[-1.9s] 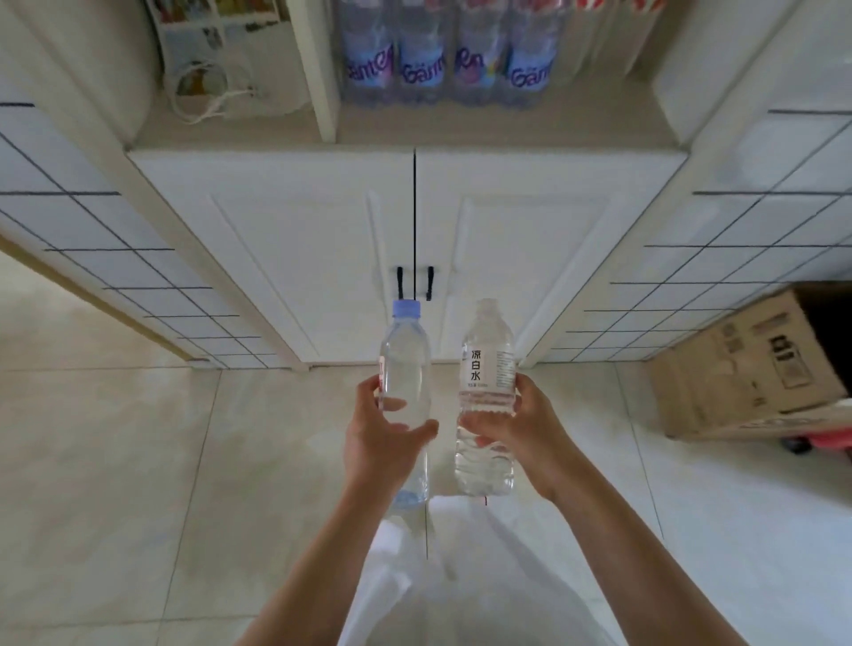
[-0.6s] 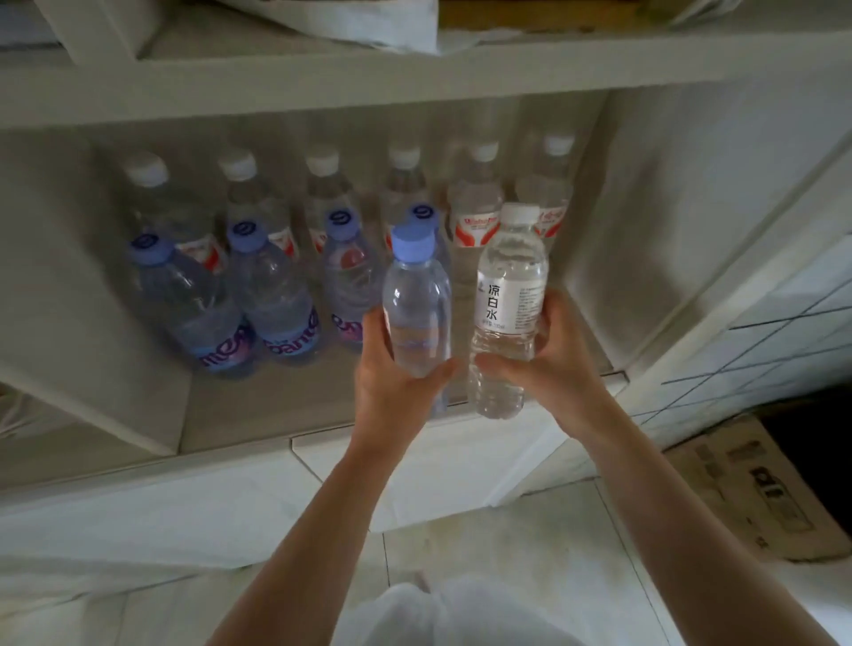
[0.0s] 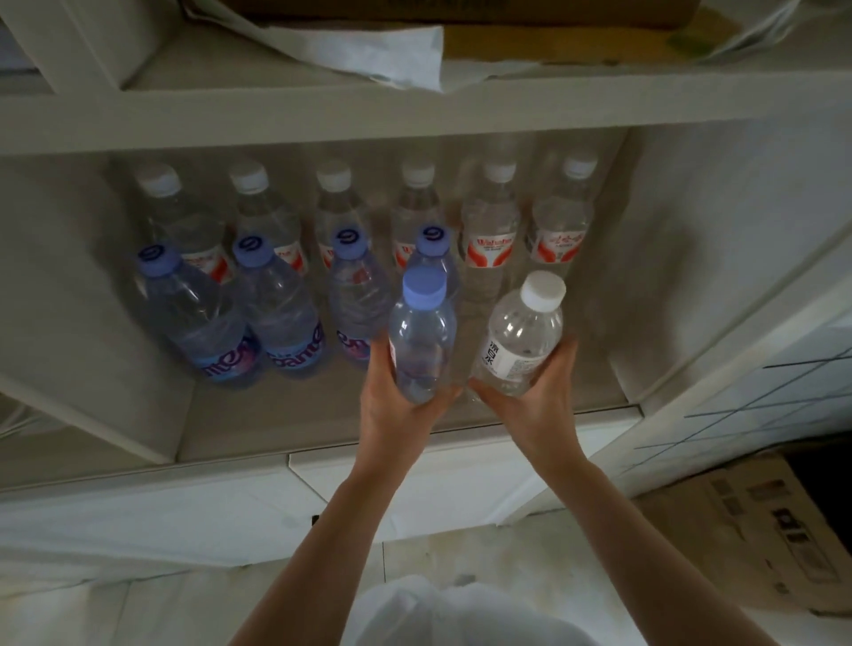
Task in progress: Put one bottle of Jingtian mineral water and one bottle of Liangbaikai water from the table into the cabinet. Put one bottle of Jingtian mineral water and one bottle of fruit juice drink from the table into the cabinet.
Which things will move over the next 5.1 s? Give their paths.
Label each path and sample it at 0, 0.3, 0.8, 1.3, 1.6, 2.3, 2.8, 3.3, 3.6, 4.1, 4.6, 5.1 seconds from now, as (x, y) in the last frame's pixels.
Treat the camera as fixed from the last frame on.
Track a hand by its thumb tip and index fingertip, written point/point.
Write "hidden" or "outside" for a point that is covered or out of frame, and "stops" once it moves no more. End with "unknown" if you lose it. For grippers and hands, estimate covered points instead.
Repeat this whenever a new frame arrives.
clear water bottle with plain blue cap: (422, 340) (422, 345) (502, 318) (504, 278) (506, 276) (510, 280) (510, 280) hidden hidden hidden hidden hidden
white-capped Liangbaikai water bottle: (516, 344) (515, 340) (597, 309) (578, 279) (582, 278) (580, 281) (580, 281) hidden hidden hidden hidden hidden
left hand: (471, 382)/(417, 328) (449, 403)/(405, 350) (520, 360)/(474, 318) (517, 332)/(466, 289) (521, 330)/(468, 292) (492, 435)/(481, 400) outside unknown
right hand: (467, 385)/(529, 333) (477, 391)/(520, 325) (548, 352)/(604, 307) (540, 324)/(589, 283) (541, 326)/(583, 296) (537, 427)/(548, 377) outside/(493, 642) outside unknown

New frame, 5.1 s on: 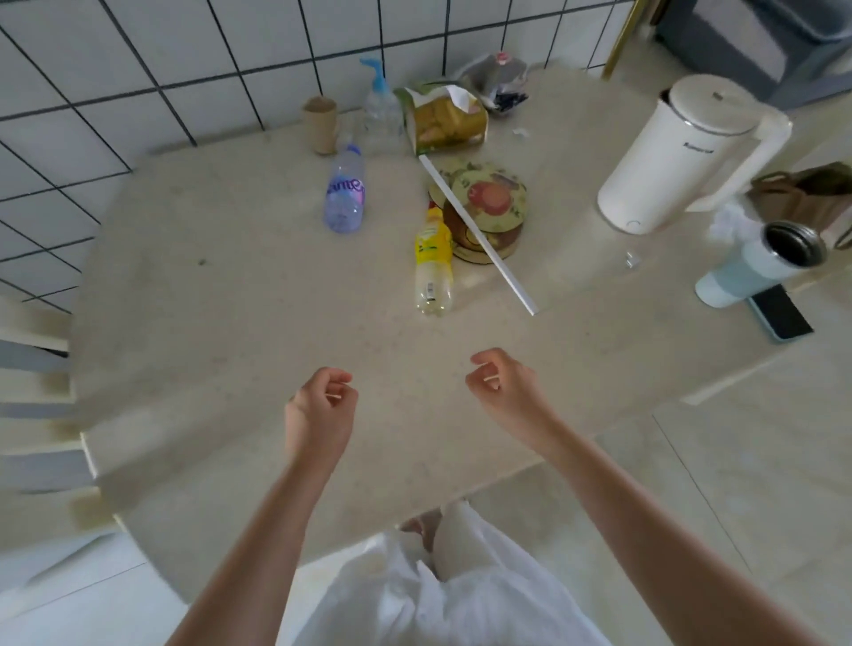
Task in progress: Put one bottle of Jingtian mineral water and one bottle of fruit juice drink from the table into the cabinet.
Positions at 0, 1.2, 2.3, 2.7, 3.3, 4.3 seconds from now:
Ganten water bottle with blue and purple label: (345, 190) (360, 192) (403, 364) (475, 472) outside hidden
yellow fruit juice bottle: (433, 262) (403, 260) (468, 368) (547, 532) outside hidden
left hand: (346, 390)/(350, 381) (377, 206)/(350, 210) (430, 389)/(405, 390) (495, 534)/(464, 504) outside unknown
right hand: (470, 375)/(471, 361) (382, 270)/(414, 263) (444, 389)/(462, 379) (506, 565)/(527, 532) outside unknown

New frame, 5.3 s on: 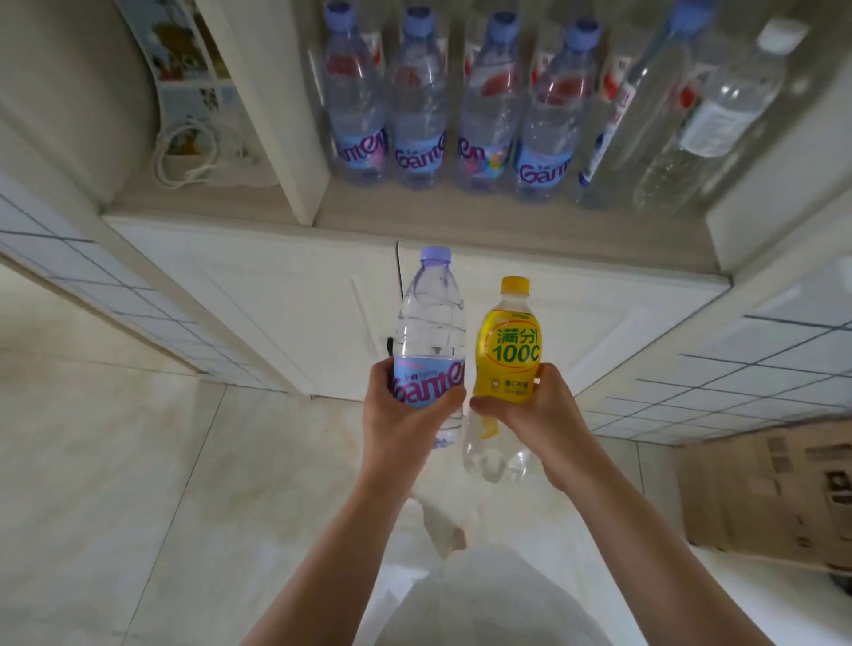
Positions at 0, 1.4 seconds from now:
Ganten water bottle with blue and purple label: (430, 349) (343, 145)
yellow fruit juice bottle: (505, 377) (419, 137)
left hand: (464, 394)/(422, 368) (381, 187)/(331, 137)
right hand: (467, 403)/(500, 378) (377, 181)/(427, 136)

